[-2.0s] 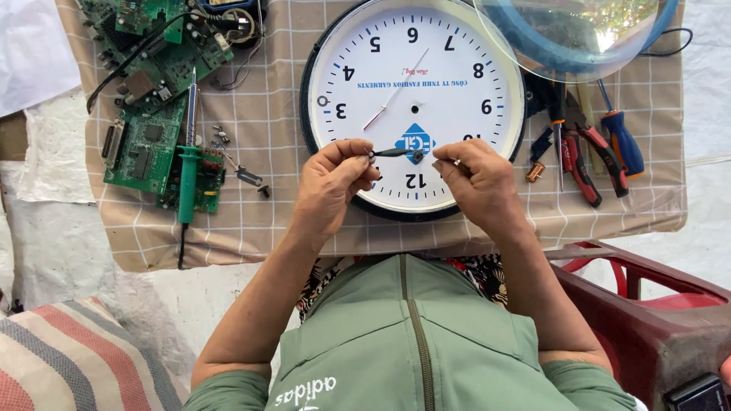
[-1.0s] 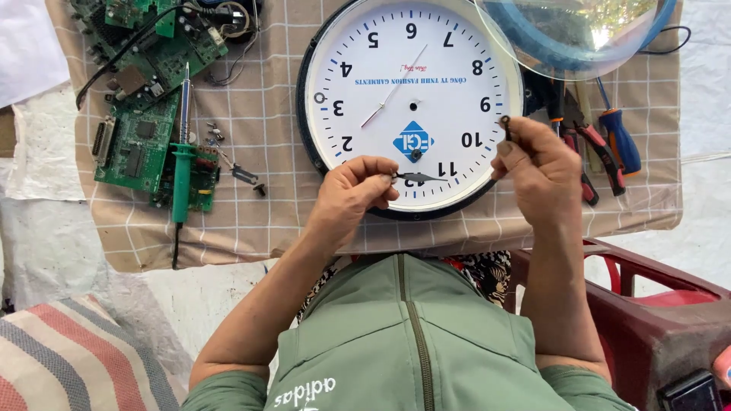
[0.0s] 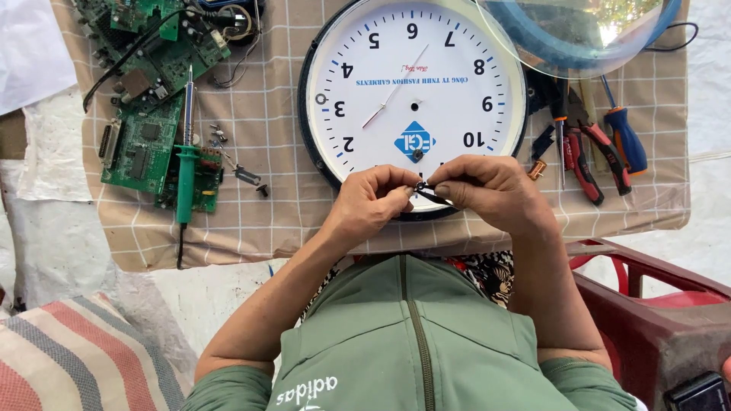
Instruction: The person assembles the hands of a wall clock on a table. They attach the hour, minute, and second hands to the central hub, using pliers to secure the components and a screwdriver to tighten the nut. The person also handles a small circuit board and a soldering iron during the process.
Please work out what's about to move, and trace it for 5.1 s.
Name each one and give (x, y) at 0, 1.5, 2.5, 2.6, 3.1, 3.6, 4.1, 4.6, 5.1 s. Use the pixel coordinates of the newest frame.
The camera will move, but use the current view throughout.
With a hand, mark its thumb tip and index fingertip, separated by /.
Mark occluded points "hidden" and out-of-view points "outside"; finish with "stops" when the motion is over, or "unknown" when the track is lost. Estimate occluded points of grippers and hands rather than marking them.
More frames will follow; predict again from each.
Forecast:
long black minute hand: (435, 199) (423, 211) (403, 193) (404, 193) (410, 192) (418, 193) (412, 188) (406, 183) (400, 177)
short black hour hand: (427, 186) (416, 202) (377, 200) (380, 201) (385, 198) (396, 199) (396, 198) (392, 197) (390, 194)
thin red second hand: (393, 90) (393, 90) (378, 109) (377, 108) (390, 121) (384, 169) (382, 174) (383, 171) (401, 175)
left hand: (410, 191)/(419, 182) (405, 183)/(412, 172) (365, 178)/(375, 170) (368, 178)/(376, 170) (372, 175)/(380, 168) (385, 173)/(393, 164) (388, 173)/(396, 165) (378, 174)/(388, 162) (375, 162)/(386, 153)
right hand: (434, 187)/(429, 178) (420, 186)/(415, 181) (397, 95)/(388, 103) (395, 97)/(387, 103) (404, 123)/(402, 123) (406, 173)/(395, 174) (404, 179)/(395, 180) (403, 179)/(395, 177) (405, 172)/(395, 164)

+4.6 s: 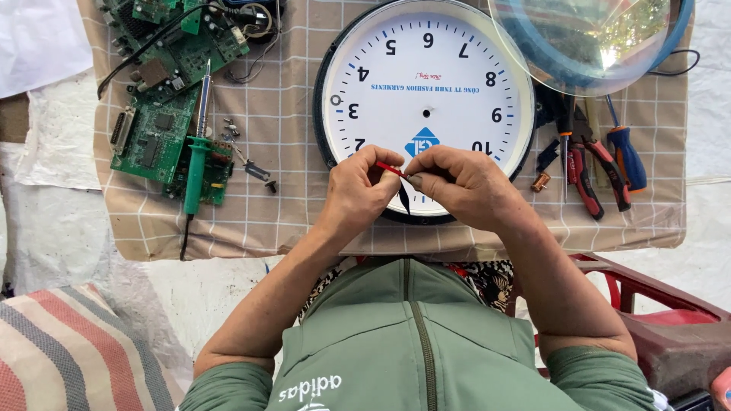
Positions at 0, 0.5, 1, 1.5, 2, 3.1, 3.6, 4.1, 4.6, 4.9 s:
short black hour hand: (404, 199) (404, 195) (417, 180) (422, 189) (423, 190) (421, 191) hidden hidden hidden (421, 190)
thin red second hand: (399, 172) (417, 177) (428, 170) (428, 173) (426, 172) (427, 170) (429, 186) (440, 188) (431, 193) (425, 204)
small white gear shaft: hidden hidden (414, 170) hidden hidden hidden hidden (432, 171) hidden hidden
left hand: (392, 175)/(402, 164) (392, 164)/(402, 155) (414, 176)/(418, 157) (411, 176)/(419, 166) (411, 178)/(418, 173) (412, 176)/(416, 170) (417, 172)/(425, 171) (419, 164)/(432, 165) (416, 164)/(424, 163) (414, 172)/(421, 169)
right hand: (418, 181)/(409, 179) (420, 175)/(410, 166) (434, 168)/(423, 159) (437, 174)/(428, 165) (433, 182)/(428, 173) (434, 175)/(429, 169) (437, 177)/(434, 171) (440, 169)/(440, 163) (436, 167)/(434, 166) (448, 166)/(446, 156)

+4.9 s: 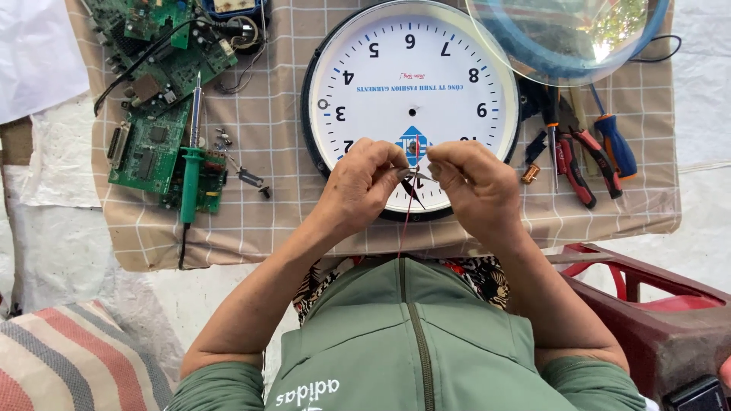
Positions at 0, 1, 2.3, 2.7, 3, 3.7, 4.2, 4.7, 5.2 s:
long black minute hand: (412, 193) hidden hidden hidden hidden hidden hidden (418, 178) (427, 198)
short black hour hand: (408, 187) hidden hidden hidden hidden hidden hidden (422, 154) (437, 173)
thin red second hand: (410, 200) (420, 136) (456, 129) (451, 132) (444, 124) (440, 123) (428, 121) (376, 112) (408, 119)
left hand: (400, 170)/(406, 167) (401, 162)/(406, 162) (406, 165)/(408, 141) (407, 166)/(406, 142) (407, 165)/(404, 145) (407, 167)/(402, 134) (405, 158)/(400, 141) (386, 148)/(384, 142) (404, 166)/(401, 157)
right hand: (432, 162)/(429, 152) (421, 163)/(420, 170) (430, 166)/(424, 161) (424, 165)/(422, 160) (421, 165)/(420, 161) (417, 166)/(416, 156) (417, 165)/(414, 153) (455, 156)/(456, 149) (421, 174)/(418, 157)

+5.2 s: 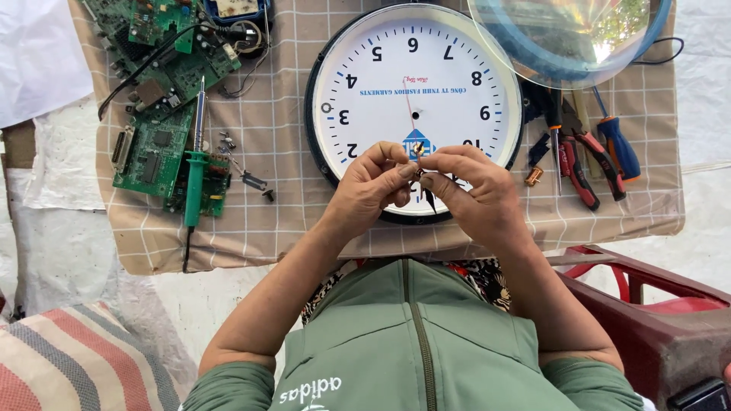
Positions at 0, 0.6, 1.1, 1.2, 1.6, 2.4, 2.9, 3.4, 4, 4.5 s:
long black minute hand: (431, 200) (425, 203) (426, 204) (426, 205) (426, 205) (427, 205) (422, 207) (435, 199) (434, 189) (428, 185)
short black hour hand: (441, 175) (427, 195) (429, 195) (428, 195) (429, 195) (430, 197) (427, 199) (436, 190) (432, 179) (435, 163)
thin red second hand: (411, 121) (435, 128) (442, 128) (442, 129) (443, 129) (448, 129) (448, 128) (443, 127) (434, 117) (442, 119)
left hand: (408, 168)/(404, 159) (414, 166)/(419, 157) (420, 179)/(420, 152) (417, 177)/(420, 155) (410, 167)/(421, 163) (405, 153)/(416, 148) (411, 159)/(409, 154) (395, 151)/(389, 147) (415, 121)/(421, 112) (401, 129)/(406, 115)
right hand: (425, 175)/(422, 159) (429, 174)/(426, 171) (436, 167)/(436, 162) (436, 169)/(436, 163) (437, 170)/(436, 164) (438, 169)/(438, 165) (439, 174)/(436, 168) (436, 163)/(438, 159) (435, 158)/(431, 155) (444, 146)/(440, 141)

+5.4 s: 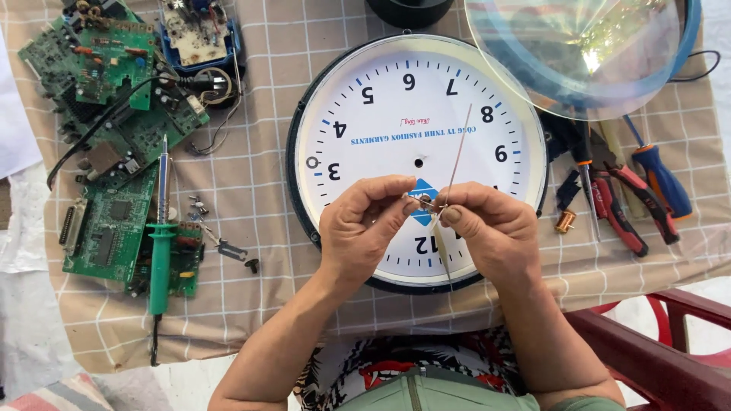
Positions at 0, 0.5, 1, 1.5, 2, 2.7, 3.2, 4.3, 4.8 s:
thin red second hand: (457, 160) (463, 162) (462, 163) (462, 163) (463, 164) (461, 165) (430, 151) (451, 165) (446, 158)
small white gear shaft: (412, 198) (416, 201) (416, 203) (416, 204) (427, 207) (426, 210) (401, 188) (423, 208) (399, 190)
left hand: (415, 203)/(411, 183) (421, 210)/(413, 187) (421, 213)/(414, 190) (423, 214)/(416, 191) (422, 218)/(416, 198) (423, 217)/(419, 201) (397, 192)/(398, 175) (419, 211)/(415, 202) (397, 193)/(395, 182)
right hand: (443, 209)/(441, 196) (449, 209)/(445, 198) (450, 208)/(448, 195) (448, 209)/(445, 196) (445, 209)/(443, 198) (441, 210)/(441, 201) (451, 207)/(446, 198) (431, 210)/(436, 203) (457, 189)/(457, 179)

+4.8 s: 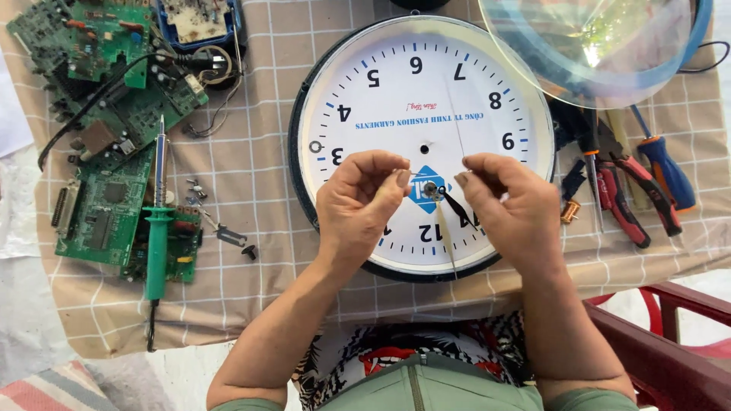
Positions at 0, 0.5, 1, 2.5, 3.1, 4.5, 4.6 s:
long black minute hand: (445, 235) (445, 235) (453, 226) hidden (514, 185) (481, 193) (464, 195)
short black hour hand: (455, 207) (455, 207) (455, 207) (453, 200) (465, 221) (420, 207) (420, 208)
thin red second hand: (459, 139) (444, 162) stops
left hand: (406, 177)/(405, 165) (406, 177)/(401, 163) (403, 179)/(400, 163) (403, 182)/(400, 166) (406, 185)/(405, 169) (414, 189)/(411, 172) (413, 188)/(410, 171)
right hand: (466, 174)/(466, 164) (463, 199)/(469, 196) (451, 233)/(451, 224) (463, 204)/(440, 192) (469, 193)/(463, 188) (441, 203)/(442, 178) (459, 198)/(446, 173)

